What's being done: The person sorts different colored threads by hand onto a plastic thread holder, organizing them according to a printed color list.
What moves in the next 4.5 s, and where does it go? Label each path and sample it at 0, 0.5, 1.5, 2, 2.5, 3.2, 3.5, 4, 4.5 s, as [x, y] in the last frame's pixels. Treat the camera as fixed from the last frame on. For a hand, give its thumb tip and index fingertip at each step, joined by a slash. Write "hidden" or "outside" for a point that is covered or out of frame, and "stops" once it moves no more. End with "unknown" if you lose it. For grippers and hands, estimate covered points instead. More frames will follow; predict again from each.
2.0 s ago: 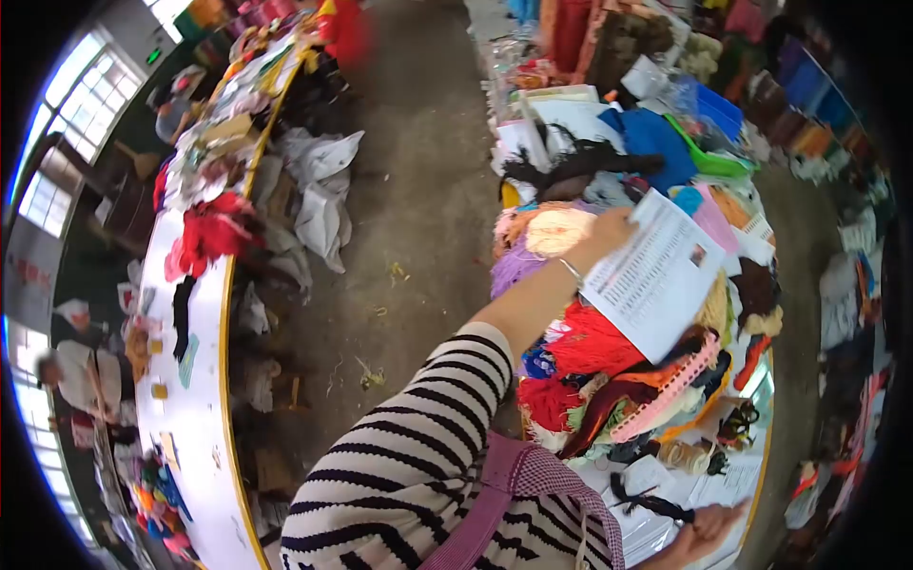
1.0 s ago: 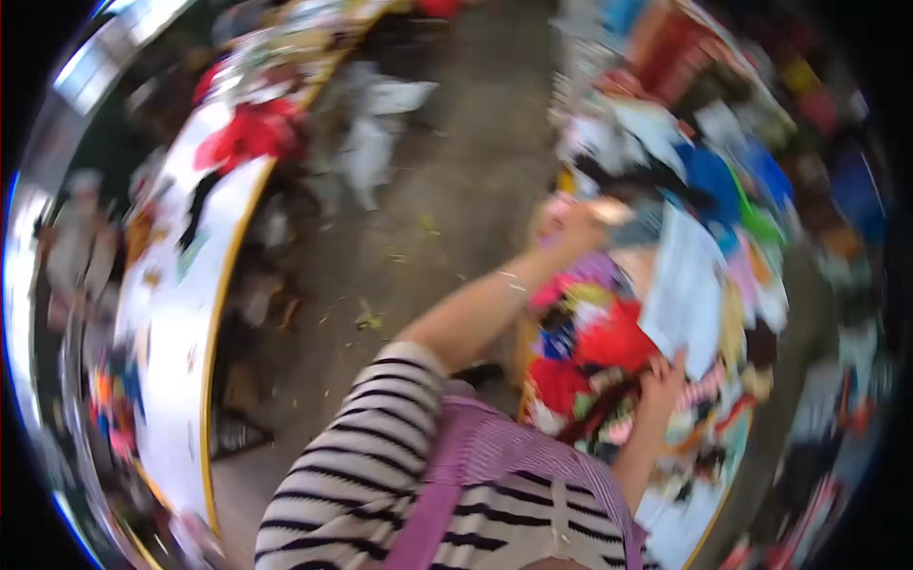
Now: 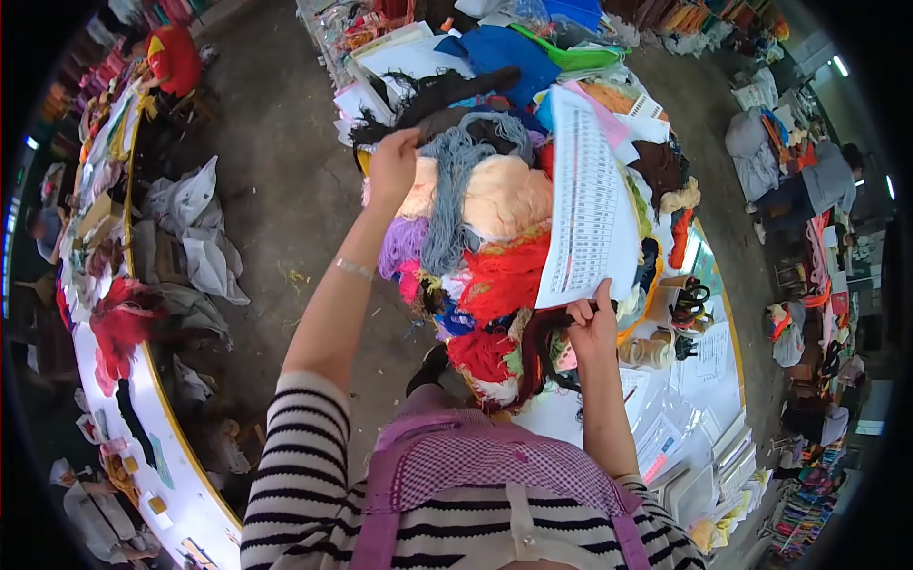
gray-blue thread skein: [454, 182] [411, 139] [112, 511] [126, 512] hidden hidden hidden hidden hidden
black thread bundle: hidden hidden hidden hidden hidden [662, 480] [691, 479] [731, 432] [694, 298]
pink plastic thread holder with threads: [559, 369] [559, 369] [559, 369] [559, 369] [559, 369] [559, 369] [634, 318] [666, 307] [620, 231]
left hand: [417, 152]/[418, 138] [328, 88]/[337, 92] [100, 518]/[99, 520] [102, 530]/[107, 538] [293, 518]/[311, 463] [561, 352]/[547, 348] [578, 348]/[569, 350] [562, 353]/[571, 339] [553, 250]/[548, 249]
right hand: [609, 278]/[593, 272] [596, 277]/[583, 264] [445, 379]/[460, 382] [439, 421]/[453, 421] [273, 517]/[288, 512] [696, 530]/[692, 531] [720, 496]/[716, 496] [758, 442]/[754, 442] [685, 294]/[685, 294]

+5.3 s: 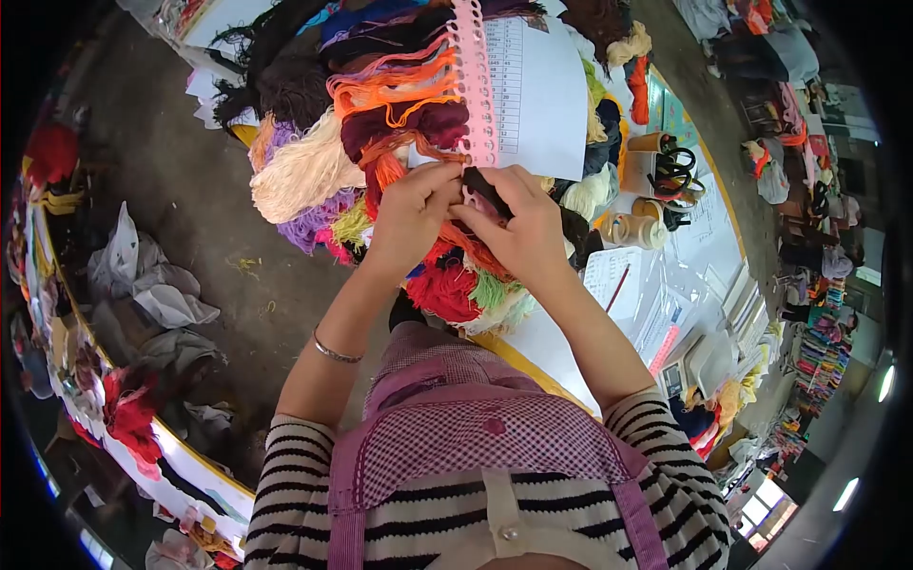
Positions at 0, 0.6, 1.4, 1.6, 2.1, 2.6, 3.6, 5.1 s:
black thread bundle: [488, 194] [468, 163] [456, 189] [451, 191] [392, 191] [386, 220] [343, 278] [477, 307]
pink plastic thread holder with threads: [475, 88] [477, 82] [427, 83] [425, 114] [393, 128] [441, 142] [496, 164] [494, 221]
left hand: [456, 184]/[464, 167] [417, 173]/[425, 171] [453, 201]/[465, 181] [385, 203]/[399, 179] [386, 229]/[383, 214] [333, 274]/[326, 246] [174, 315]/[196, 295] [474, 331]/[474, 293]
right hand: [472, 206]/[481, 180] [482, 187]/[498, 159] [453, 187]/[450, 144] [455, 188]/[433, 163] [421, 151]/[427, 168] [453, 164]/[449, 173] [513, 183]/[501, 187] [525, 256]/[512, 223]

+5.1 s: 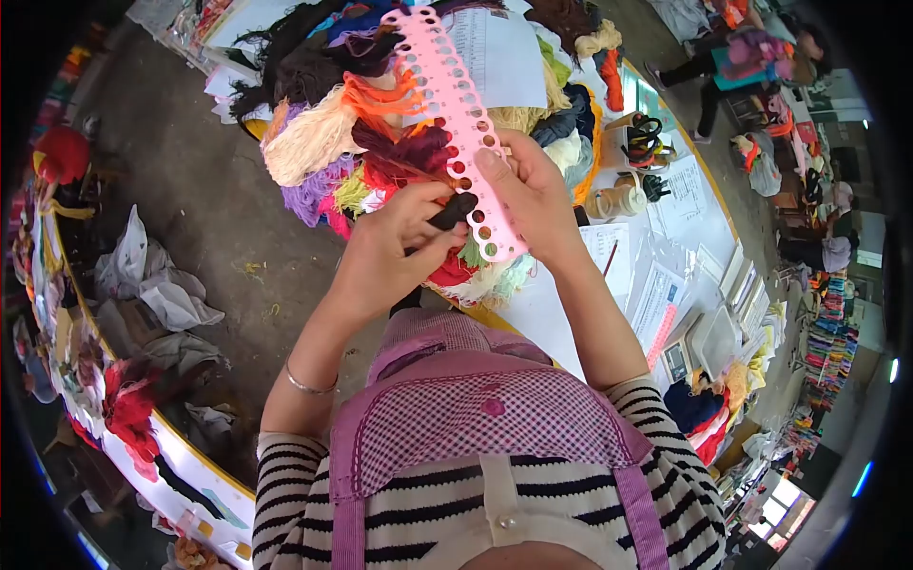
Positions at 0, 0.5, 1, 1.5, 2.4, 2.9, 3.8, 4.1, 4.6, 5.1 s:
printed color list sheet: [496, 60] [496, 60] [496, 60] [496, 60] [548, 54] [683, 521] [668, 544] [660, 545] [678, 535] [723, 503]
black thread bundle: [451, 212] [445, 231] [442, 283] [437, 255] [564, 437] [574, 543] hidden hidden hidden hidden
pink plastic thread holder with threads: [456, 131] [441, 136] [391, 177] [443, 181] [663, 412] [613, 537] [620, 568] [628, 569] [655, 552] hidden
left hand: [449, 234]/[447, 201] [420, 247]/[428, 230] [431, 258]/[441, 267] [338, 148]/[353, 146] [479, 56]/[470, 59] [690, 518]/[693, 517] [688, 539]/[694, 535] [669, 536]/[674, 533] [684, 522]/[686, 520] [726, 493]/[726, 492]
right hand: [484, 157]/[474, 141] [483, 168]/[473, 149] [450, 219]/[434, 196] [511, 224]/[505, 214] [622, 459]/[626, 450] [592, 553]/[601, 546] outside/[613, 569] outside/[633, 566] [667, 549]/[666, 541] [716, 514]/[714, 512]

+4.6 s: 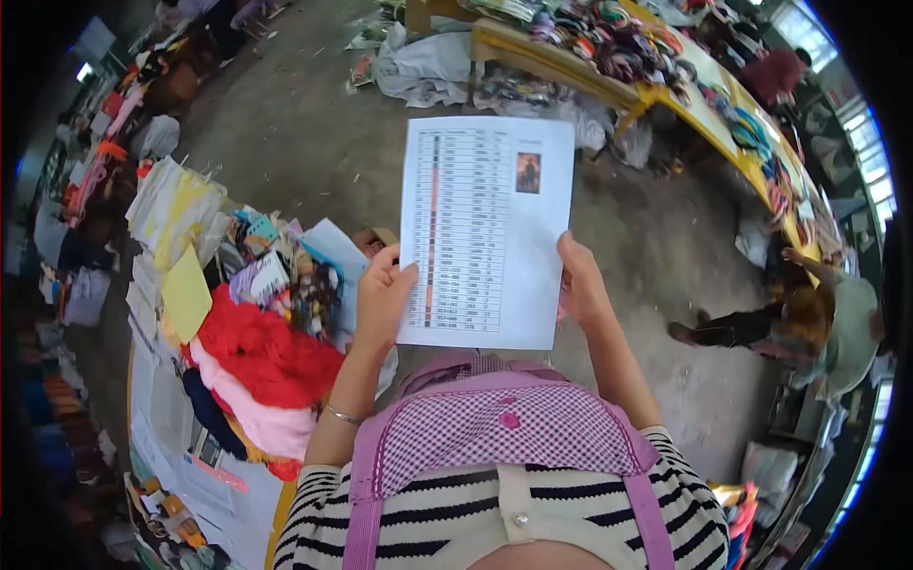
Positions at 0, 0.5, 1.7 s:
printed color list sheet: [485, 232] [409, 56] outside
left hand: [412, 270]/[414, 249] [362, 75]/[367, 71] [250, 1]/[252, 1]
right hand: [555, 236]/[530, 244] [448, 44]/[447, 52] outside

